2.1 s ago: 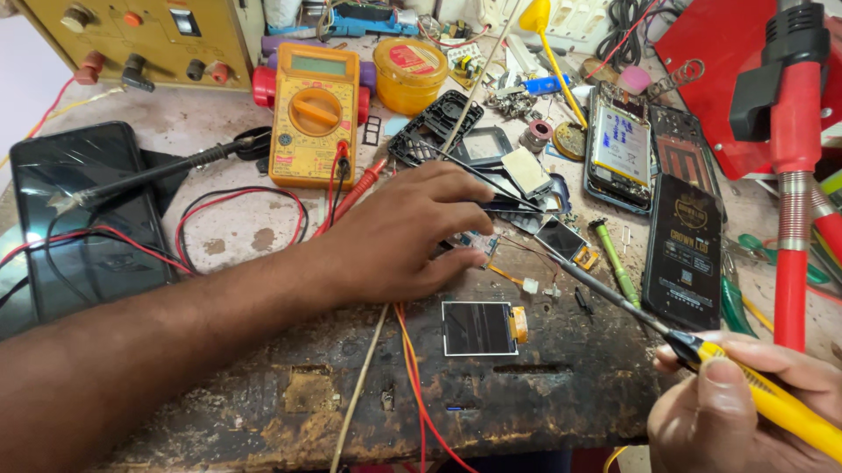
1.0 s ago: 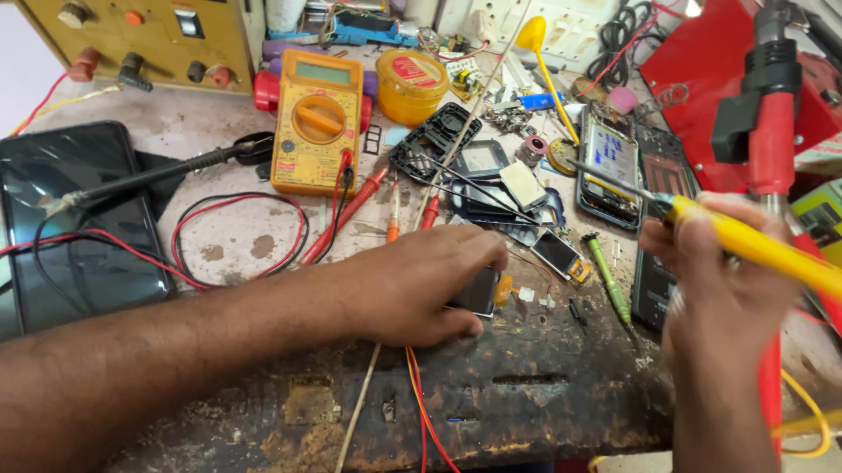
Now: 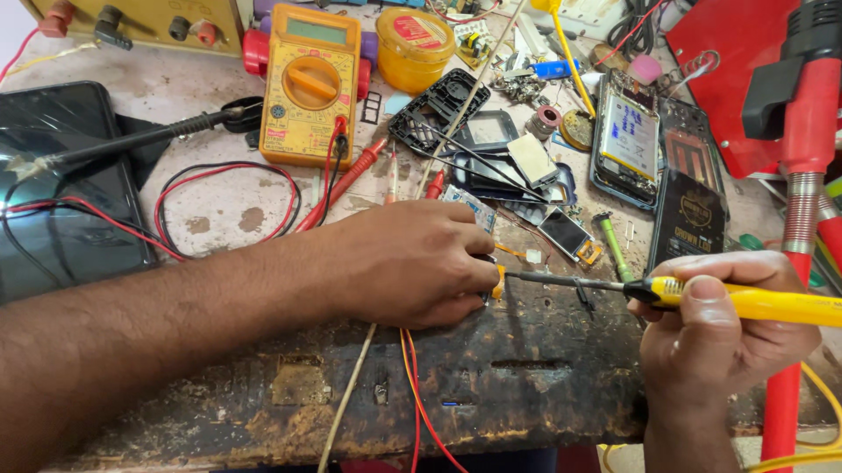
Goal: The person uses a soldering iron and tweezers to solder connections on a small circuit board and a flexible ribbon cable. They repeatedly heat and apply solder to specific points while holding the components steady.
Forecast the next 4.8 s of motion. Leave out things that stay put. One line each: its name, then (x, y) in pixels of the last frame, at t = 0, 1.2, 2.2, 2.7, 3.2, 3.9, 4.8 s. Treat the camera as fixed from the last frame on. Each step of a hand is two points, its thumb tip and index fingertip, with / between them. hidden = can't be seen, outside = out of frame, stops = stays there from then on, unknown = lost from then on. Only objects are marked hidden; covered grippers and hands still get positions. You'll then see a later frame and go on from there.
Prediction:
yellow soldering iron: (668, 292) (667, 287) (665, 294) (690, 296) (658, 275) (651, 276) (650, 281)
white-backed LCD screen with orange ribbon cable: (484, 279) (483, 276) (482, 271) (475, 264) stops
left hand: (471, 309)/(465, 289) (474, 308)/(459, 289) (477, 306)/(462, 288) (465, 306)/(481, 289) (455, 289)/(483, 284) stops
right hand: (713, 274)/(693, 281) (709, 276)/(699, 283) (705, 284)/(694, 297) (735, 284)/(715, 286) (703, 262)/(701, 262) (692, 250)/(703, 254) (692, 262)/(693, 266)

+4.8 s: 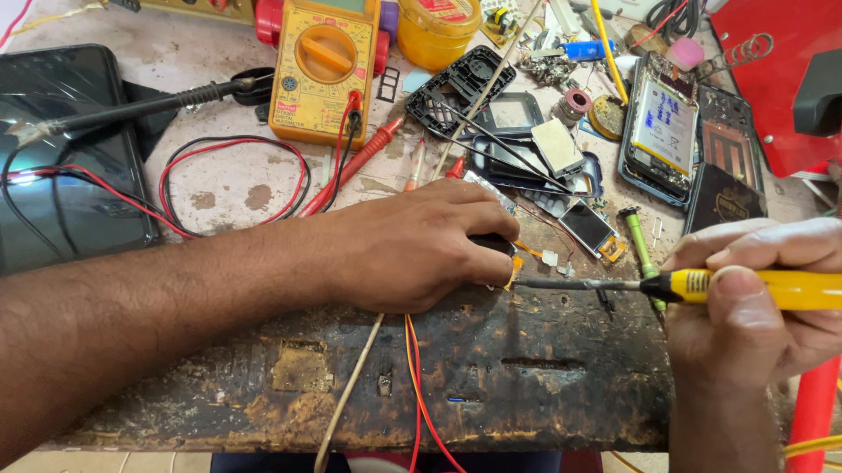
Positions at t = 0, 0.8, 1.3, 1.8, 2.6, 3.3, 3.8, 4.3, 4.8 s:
yellow soldering iron: (692, 286) (693, 288) (698, 273) (702, 273) (764, 310) (801, 275) (657, 202) (625, 203) (601, 186)
white-backed LCD screen with orange ribbon cable: (492, 252) (494, 252) (493, 252) (494, 252) (497, 266) (478, 210) (486, 224) (509, 230) (501, 196)
small phone circuit board: (488, 189) (488, 189) (488, 189) (488, 189) (488, 189) hidden hidden hidden (505, 254)
left hand: (471, 281)/(501, 281) (470, 282)/(502, 283) (477, 285)/(498, 282) (473, 283)/(496, 282) (474, 315)/(501, 294) (494, 215)/(484, 195) (504, 233)/(496, 215) (533, 285)/(544, 216) (526, 204)/(488, 202)
right hand: (747, 270)/(744, 274) (743, 279)/(743, 281) (744, 258)/(750, 262) (755, 256)/(754, 262) (796, 300)/(788, 287) outside (551, 263)/(619, 216) (525, 276)/(586, 213) (511, 283)/(560, 206)

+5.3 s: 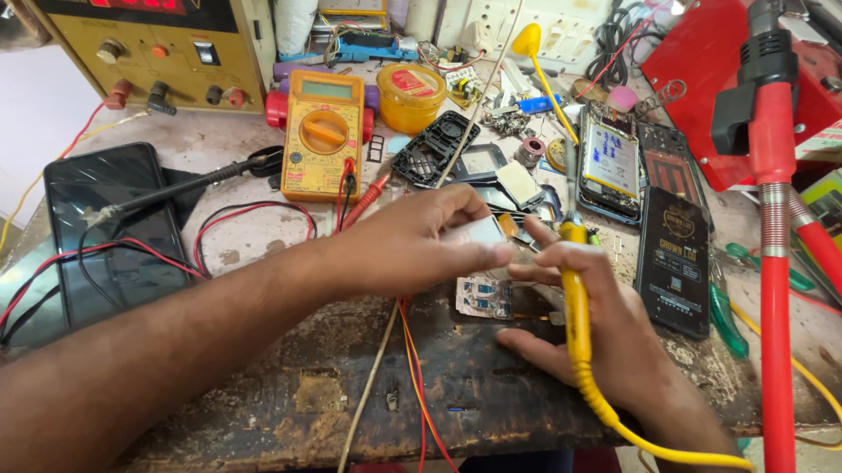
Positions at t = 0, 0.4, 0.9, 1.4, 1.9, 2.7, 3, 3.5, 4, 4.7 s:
yellow soldering iron: (574, 243) (610, 245) (584, 251) (578, 255) (575, 258) stops
white-backed LCD screen with orange ribbon cable: (476, 236) (497, 307) (495, 300) (506, 294) (496, 279) (507, 297) (499, 294) (500, 287) (496, 290) (492, 284)
small phone circuit board: (484, 297) (511, 309) (520, 302) (524, 297) (521, 292) (524, 297) (526, 296) (525, 293) stops
left hand: (507, 260)/(487, 226) (498, 334)/(520, 286) (506, 335)/(507, 304) (504, 330)/(510, 303) (489, 323)/(507, 301) (498, 335)/(506, 314) (498, 331)/(510, 313) (498, 329)/(517, 307) (490, 329)/(506, 314) (489, 333)/(510, 315)
right hand: (505, 334)/(541, 260) (542, 323)/(584, 261) (533, 327)/(561, 275) (531, 322)/(555, 277) (527, 321)/(552, 276) (525, 323)/(551, 283) (526, 321)/(552, 282) (530, 319)/(550, 281) (530, 320)/(549, 281) (537, 315)/(553, 279)

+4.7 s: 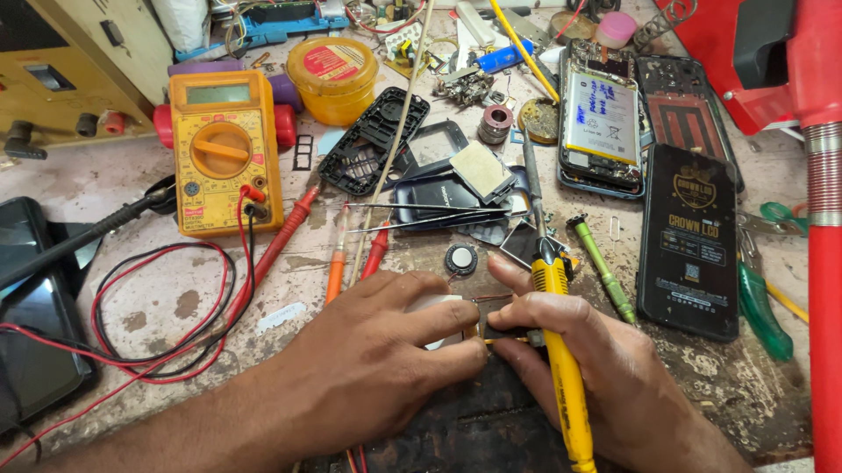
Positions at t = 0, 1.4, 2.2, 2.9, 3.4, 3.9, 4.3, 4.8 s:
yellow soldering iron: (550, 280) (655, 340) (634, 334) (637, 336) (640, 339) (640, 336) (640, 332) (638, 329)
left hand: (445, 382)/(466, 359) (450, 376)/(460, 355) (448, 376)/(459, 354) (446, 377)/(460, 356) (447, 376)/(461, 354) (453, 372)/(464, 350) (451, 371)/(457, 351) (463, 362)/(461, 299)
right hand: (505, 349)/(517, 309) (706, 336)/(681, 325) (675, 327)/(656, 322) (681, 329)/(658, 313) (682, 331)/(665, 324) (683, 333)/(663, 318) (682, 330)/(663, 312) (679, 330)/(665, 322)

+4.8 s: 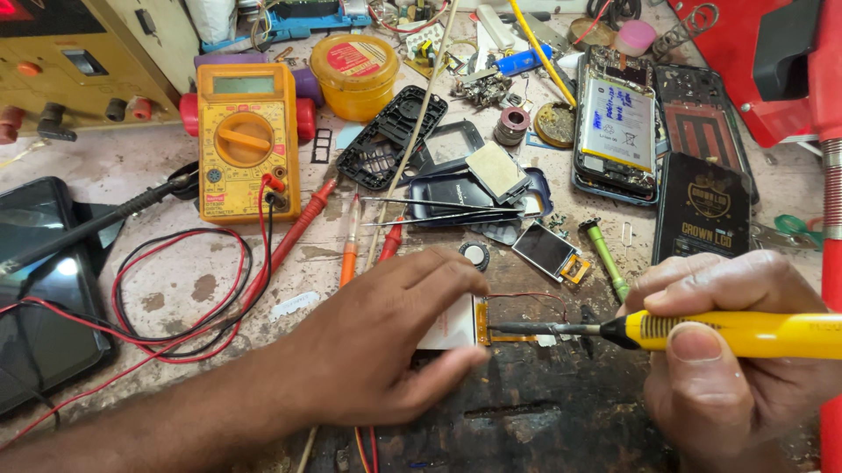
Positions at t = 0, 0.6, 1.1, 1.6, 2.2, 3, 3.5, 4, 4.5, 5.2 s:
yellow soldering iron: (654, 330) (657, 338) (683, 343) (696, 333) (683, 332) (660, 327) (656, 326) (652, 322) (665, 340) (662, 347)
white-backed LCD screen with orange ribbon cable: (450, 323) (456, 322) (437, 339) (437, 339) (437, 339) (439, 340) (437, 340) (437, 339) (438, 337) (428, 324)
metal tweezers: (447, 210) (447, 210) (457, 220) (415, 265) (419, 267) (423, 273) (423, 278) (423, 285) (421, 284) (422, 305)
left hand: (477, 357)/(476, 294) (468, 316)/(467, 297) (426, 243)/(423, 210) (470, 302)/(460, 279) (462, 309)/(449, 280) (470, 317)/(451, 292) (466, 320)/(447, 293) (466, 318)/(447, 295) (466, 319)/(448, 291) (460, 342)/(446, 314)
right hand: (696, 331)/(680, 324) (703, 342)/(681, 318) (743, 357)/(724, 321) (760, 333)/(738, 322) (732, 336)/(714, 322) (705, 325)/(697, 320) (701, 321)/(694, 322) (694, 317)/(690, 315) (717, 344)/(692, 334) (714, 357)/(684, 345)

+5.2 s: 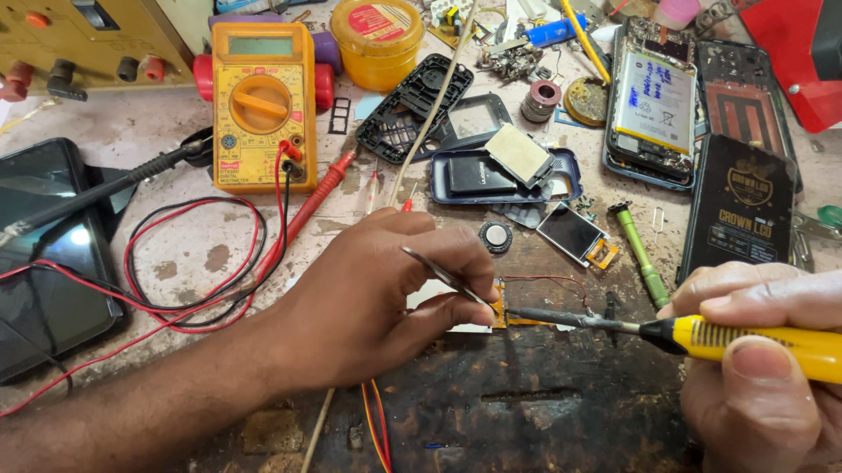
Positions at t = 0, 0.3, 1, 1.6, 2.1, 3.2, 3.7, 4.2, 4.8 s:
metal tweezers: (449, 280) (451, 280) (449, 277) (450, 284) (450, 282) (444, 275) (444, 274) (440, 265) (442, 264)

